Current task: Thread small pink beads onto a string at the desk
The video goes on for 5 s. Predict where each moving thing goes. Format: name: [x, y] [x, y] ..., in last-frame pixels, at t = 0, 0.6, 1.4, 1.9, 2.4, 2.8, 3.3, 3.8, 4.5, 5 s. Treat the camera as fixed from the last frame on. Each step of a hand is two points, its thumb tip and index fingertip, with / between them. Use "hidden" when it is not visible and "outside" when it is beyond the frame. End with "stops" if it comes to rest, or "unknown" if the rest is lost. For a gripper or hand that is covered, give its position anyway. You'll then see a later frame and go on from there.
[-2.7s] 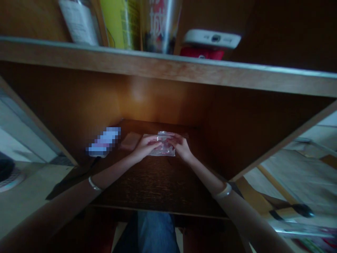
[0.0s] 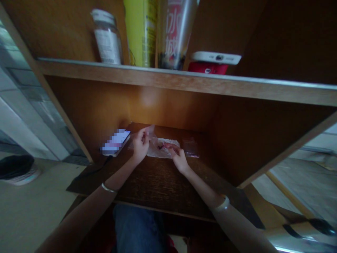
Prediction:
small clear zip bag: [151, 139] [158, 138] [173, 141] [168, 143] [161, 138] [163, 140] [166, 148] [163, 149] [157, 146] [161, 148]
left hand: [147, 134]/[149, 129] [157, 141]/[149, 130] [166, 149]/[167, 150] [161, 145]/[161, 146] [167, 152]/[169, 152] [162, 152]/[170, 139] [164, 154]/[168, 146] [166, 155]/[168, 141] [162, 147]/[158, 136] [166, 152]/[164, 140]
right hand: [167, 146]/[164, 147] [166, 148]/[165, 148] [169, 148]/[169, 149] [170, 150]/[170, 152] [169, 151]/[165, 146] [167, 151]/[166, 147] [167, 152]/[164, 149] [168, 151]/[165, 144] [173, 152]/[171, 151] [174, 148]/[174, 149]

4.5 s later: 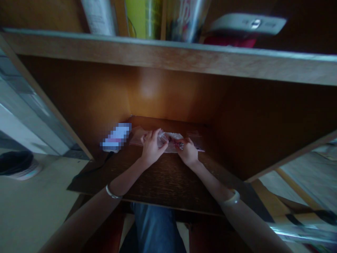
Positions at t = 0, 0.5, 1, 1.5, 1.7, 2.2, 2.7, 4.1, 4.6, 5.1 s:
left hand: [166, 141]/[162, 130] [170, 146]/[168, 134] [172, 144]/[168, 133] [171, 142]/[166, 132] [171, 142]/[167, 132] [173, 143]/[170, 134] [175, 146]/[174, 138] [173, 144]/[172, 138] [174, 145]/[173, 138] [171, 142]/[170, 135]
right hand: [177, 145]/[175, 144] [178, 141]/[178, 143] [177, 142]/[174, 138] [176, 145]/[175, 144] [176, 146]/[175, 145] [178, 140]/[177, 140] [178, 139]/[175, 136] [178, 138]/[179, 137] [181, 137]/[176, 138] [172, 146]/[169, 144]

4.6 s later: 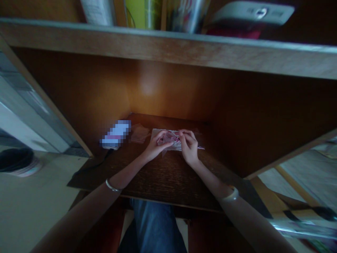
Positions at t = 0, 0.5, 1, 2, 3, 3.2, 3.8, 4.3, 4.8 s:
right hand: [181, 134]/[175, 135] [171, 143]/[169, 141] [172, 145]/[171, 144] [176, 137]/[173, 134] [183, 134]/[181, 132] [177, 137]/[173, 133] [173, 142]/[171, 138] [174, 142]/[173, 141] [177, 136]/[175, 136]

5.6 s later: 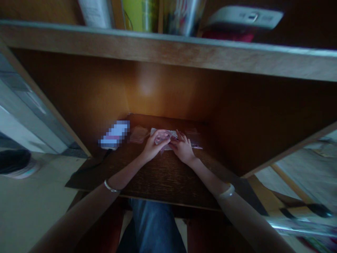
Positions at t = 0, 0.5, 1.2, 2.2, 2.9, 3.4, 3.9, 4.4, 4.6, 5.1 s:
small clear zip bag: [162, 141] [163, 141] [166, 141] [167, 143] [166, 143] [168, 144] stops
left hand: [169, 139]/[168, 133] [170, 141]/[168, 133] [171, 143]/[169, 134] [162, 134]/[161, 134] [162, 134]/[161, 135] [165, 136]/[165, 137] [168, 139]/[168, 139] stops
right hand: [171, 145]/[168, 143] [171, 144]/[170, 144] [173, 137]/[171, 136] [175, 136]/[175, 137] [174, 136]/[174, 138] [172, 137]/[172, 138] [170, 139]/[169, 140] stops

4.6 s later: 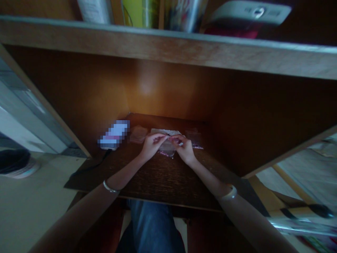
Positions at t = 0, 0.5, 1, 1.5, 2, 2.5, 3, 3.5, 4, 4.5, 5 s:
small clear zip bag: [168, 146] [168, 146] [168, 145] [167, 144] [172, 140] [198, 142] stops
small clear zip bag: hidden hidden hidden hidden [138, 135] [138, 135] [138, 135] [153, 135] [174, 136] stops
left hand: [167, 138]/[168, 138] [168, 138]/[169, 138] [166, 137]/[167, 137] [165, 135]/[166, 135] [168, 132]/[168, 133] [191, 133]/[193, 133] [165, 132]/[165, 128] unknown
right hand: [171, 139]/[169, 140] [171, 139]/[169, 139] [171, 139]/[169, 139] [172, 137]/[169, 138] [176, 135]/[173, 138] [199, 137]/[197, 135] [192, 136]/[195, 127] [158, 137]/[157, 135] [175, 133]/[170, 135] [175, 139]/[171, 140] [175, 142]/[172, 141]

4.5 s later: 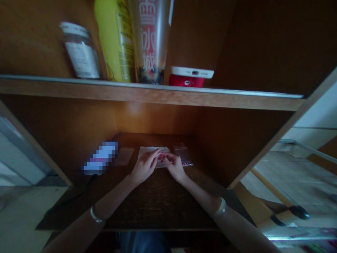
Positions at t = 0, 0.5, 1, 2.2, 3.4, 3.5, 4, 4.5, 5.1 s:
small clear zip bag: [162, 155] [162, 155] [166, 153] [159, 154] [160, 156] [159, 158] [157, 161] [151, 156] [156, 158]
left hand: [156, 159]/[162, 149] [157, 160]/[162, 156] [158, 161]/[161, 158] [154, 157]/[154, 160] [159, 165]/[162, 150] [158, 164]/[162, 150] [162, 167]/[161, 151] [158, 157]/[152, 147] [159, 163]/[157, 151]

